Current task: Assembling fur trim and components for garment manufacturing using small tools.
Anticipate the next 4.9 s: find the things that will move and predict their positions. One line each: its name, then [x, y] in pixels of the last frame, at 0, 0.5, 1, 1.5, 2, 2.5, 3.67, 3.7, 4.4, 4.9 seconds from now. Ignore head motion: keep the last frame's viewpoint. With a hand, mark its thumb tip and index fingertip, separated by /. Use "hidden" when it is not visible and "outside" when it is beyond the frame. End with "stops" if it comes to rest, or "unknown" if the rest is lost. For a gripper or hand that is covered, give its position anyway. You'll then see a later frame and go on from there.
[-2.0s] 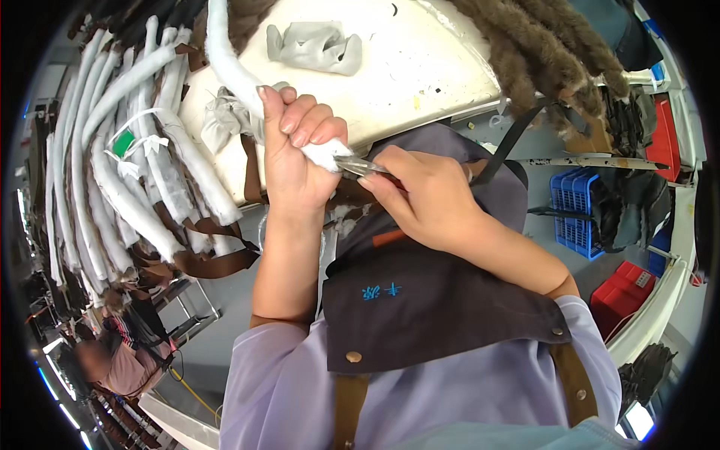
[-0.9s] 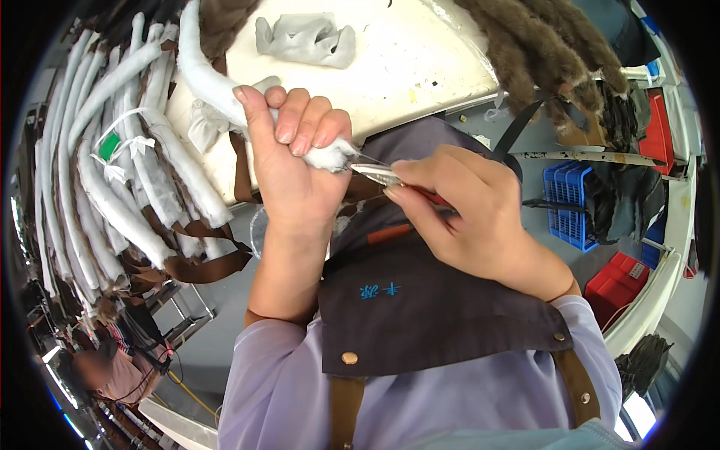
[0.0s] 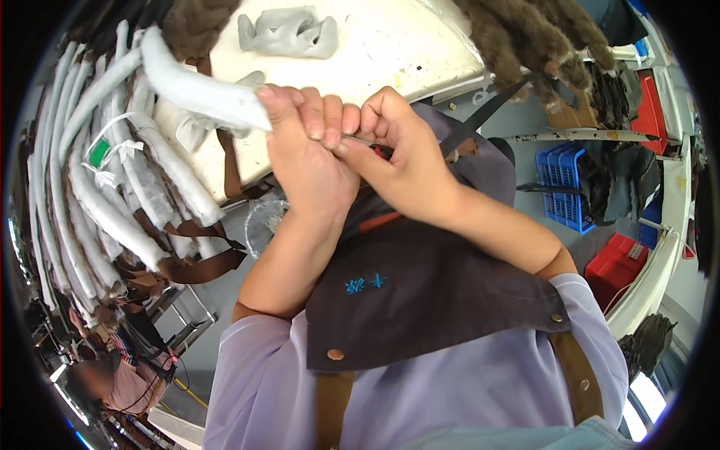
fur trim tube with white padding: [231, 103] [248, 83] [410, 111] [489, 190] [492, 188] hidden [507, 212] [504, 212] [513, 217] [528, 206]
red-handled thread snips: [371, 145] [430, 30] stops
brown ribbon: hidden hidden [219, 75] hidden hidden hidden hidden hidden hidden [500, 243]
left hand: [247, 95]/[301, 104] [246, 85]/[302, 61] [198, 69]/[240, 44] [461, 163]/[453, 211] [467, 168]/[455, 194] [527, 213]/[507, 206] [492, 262]/[465, 251] [489, 263]/[463, 252] [492, 253]/[470, 243] [478, 252]/[455, 245]
right hand: [345, 146]/[366, 131] [361, 112]/[364, 33] [580, 157]/[573, 145] [547, 173]/[544, 189] [567, 178]/[561, 194] [608, 144]/[597, 150] [544, 182]/[543, 194] [542, 182]/[541, 192] [550, 187]/[539, 193] [546, 184]/[547, 185]

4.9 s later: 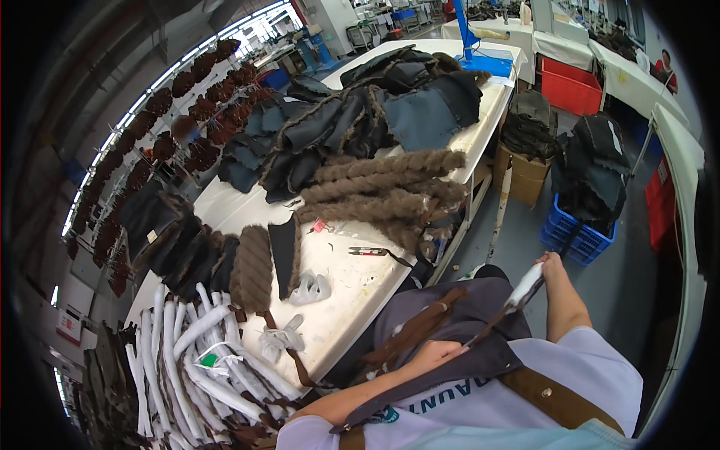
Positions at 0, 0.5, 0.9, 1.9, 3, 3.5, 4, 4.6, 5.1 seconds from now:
fur trim tube with white padding: [523, 288] [483, 300] [415, 307] [378, 347] [410, 317] [381, 308] [414, 304] [357, 294] [375, 294]
brown ribbon: [481, 333] [351, 316] [330, 314] [301, 311] [365, 268] [333, 266] [328, 265] [320, 262] [324, 259]
left hand: [465, 349]/[453, 356] [279, 330]/[285, 313] [328, 303]/[326, 299] [280, 278]/[277, 292] [372, 279]/[362, 279] [341, 250]/[329, 262] [342, 258]/[330, 266] [345, 272]/[338, 280] [332, 274]/[333, 273]
right hand: [545, 253]/[546, 253] [534, 223]/[528, 235] [484, 236]/[458, 248] [391, 364]/[406, 365] [370, 296]/[373, 309] [366, 307]/[371, 316] [471, 334]/[472, 348] [367, 301]/[363, 306] [469, 304]/[462, 310]

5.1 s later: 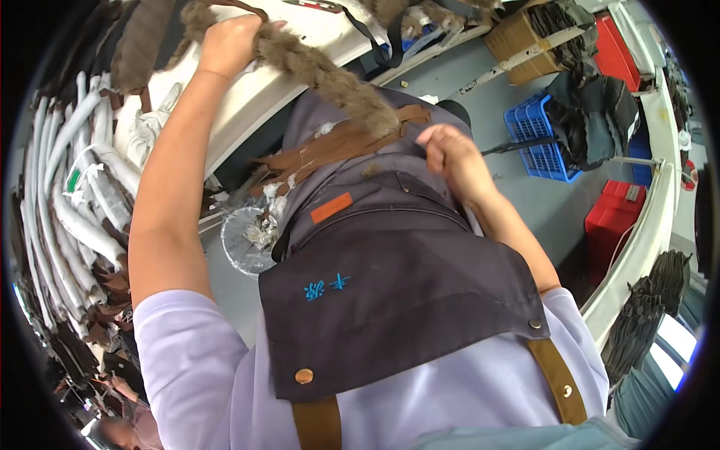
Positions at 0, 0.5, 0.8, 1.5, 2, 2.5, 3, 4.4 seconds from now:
fur trim tube with white padding: [304, 65] [313, 57] [347, 89] [365, 68] [357, 114] [340, 77] [329, 88] [291, 86]
red-handled thread snips: [315, 4] [315, 4] [315, 4] [315, 4] [315, 4] [315, 4] [315, 4] [315, 121]
brown ribbon: [245, 7] [262, 14] [286, 16] [233, 88] [252, 88] [284, 90] [284, 107] [250, 107]
left hand: [251, 29]/[253, 28] [250, 33]/[251, 28] [352, 72]/[356, 61] [175, 105]/[164, 114] [298, 80]/[283, 91] [291, 84]/[273, 80] [276, 64]/[318, 105] [246, 93]/[275, 137]
right hand: [435, 133]/[422, 136] [409, 104]/[423, 96] [439, 129]/[445, 99] [445, 130]/[440, 93] [456, 137]/[448, 93] [357, 109]/[356, 72] [325, 98]/[323, 120] [315, 86]/[309, 158]

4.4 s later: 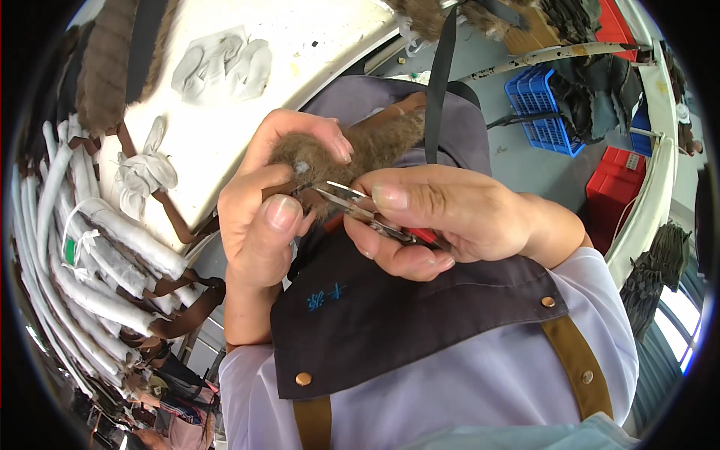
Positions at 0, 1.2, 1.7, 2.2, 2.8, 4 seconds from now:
fur trim tube with white padding: [332, 152] [356, 195] [358, 163] [212, 153] outside hidden
red-handled thread snips: [385, 222] [382, 130] [367, 79] outside stops
brown ribbon: [281, 189] [301, 191] hidden hidden [234, 176] [342, 154]
left hand: [286, 199]/[313, 207] [312, 206]/[321, 201] [394, 190]/[357, 119] [123, 177]/[143, 136] [277, 149]/[247, 109] [138, 207]/[122, 193]
right hand: [381, 176]/[377, 257] [348, 225]/[383, 168] [323, 105]/[311, 120] [234, 176]/[219, 142] outside [430, 110]/[429, 115]

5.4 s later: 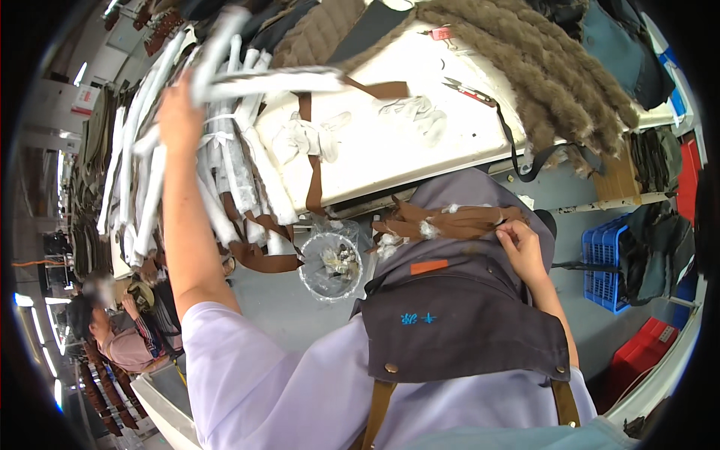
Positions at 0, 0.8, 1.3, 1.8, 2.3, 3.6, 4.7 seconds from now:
red-handled thread snips: [470, 92] [470, 92] [470, 92] [470, 92] [470, 92] [470, 92] [447, 188]
fur trim tube with white padding: [212, 62] [307, 47] [432, 103] [453, 125] [447, 107] [445, 119] [373, 104]
fur trim tube with white padding: hidden hidden hidden [275, 148] [156, 71] [237, 114] [237, 114]
left hand: [199, 99]/[191, 65] [320, 73]/[305, 29] [371, 7]/[369, 2] [299, 133]/[290, 116] [157, 71]/[171, 43] [380, 127]/[378, 108] [371, 101]/[392, 106]
right hand: [502, 234]/[503, 230] [485, 229]/[487, 227] [463, 208]/[445, 196] [467, 190]/[446, 192] [466, 196]/[447, 199] [447, 198]/[429, 178] [458, 182]/[447, 210]

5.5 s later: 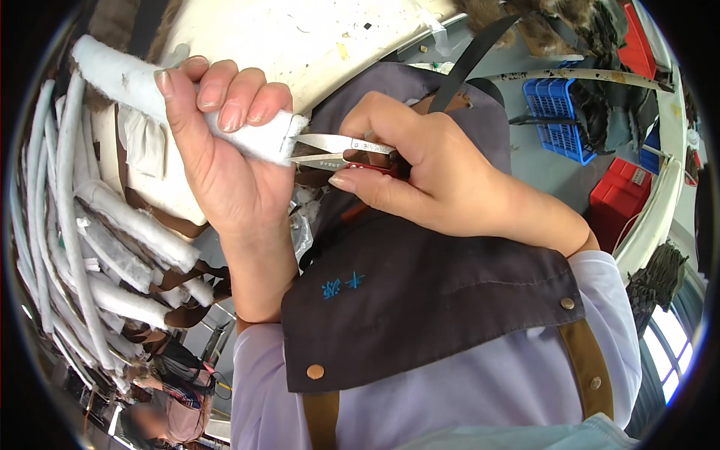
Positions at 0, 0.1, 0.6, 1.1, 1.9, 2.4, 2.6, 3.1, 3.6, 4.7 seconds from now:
red-handled thread snips: [354, 154] [352, 155] [351, 155] [354, 147] [367, 128] [375, 143] [378, 138] [380, 151] [356, 2] outside
fur trim tube with white padding: [180, 99] [180, 98] [187, 98] [182, 108] [219, 66] [195, 83] [199, 83] [207, 103] [137, 123] [538, 150]
left hand: [153, 87]/[189, 72] [152, 89]/[187, 73] [160, 101]/[220, 76] [138, 106]/[191, 85] [222, 68]/[285, 54] [172, 69]/[202, 83] [188, 69]/[220, 87] [197, 90]/[250, 104] [99, 141]/[145, 114] [496, 79]/[495, 134]
right hand: [350, 177]/[369, 168] [354, 172]/[368, 160] [345, 172]/[348, 160] [359, 171]/[371, 158] [344, 144]/[355, 123] [362, 159]/[383, 144] [356, 150]/[376, 138] [342, 161]/[362, 155] [335, 25]/[346, 6] [579, 134]/[567, 129]

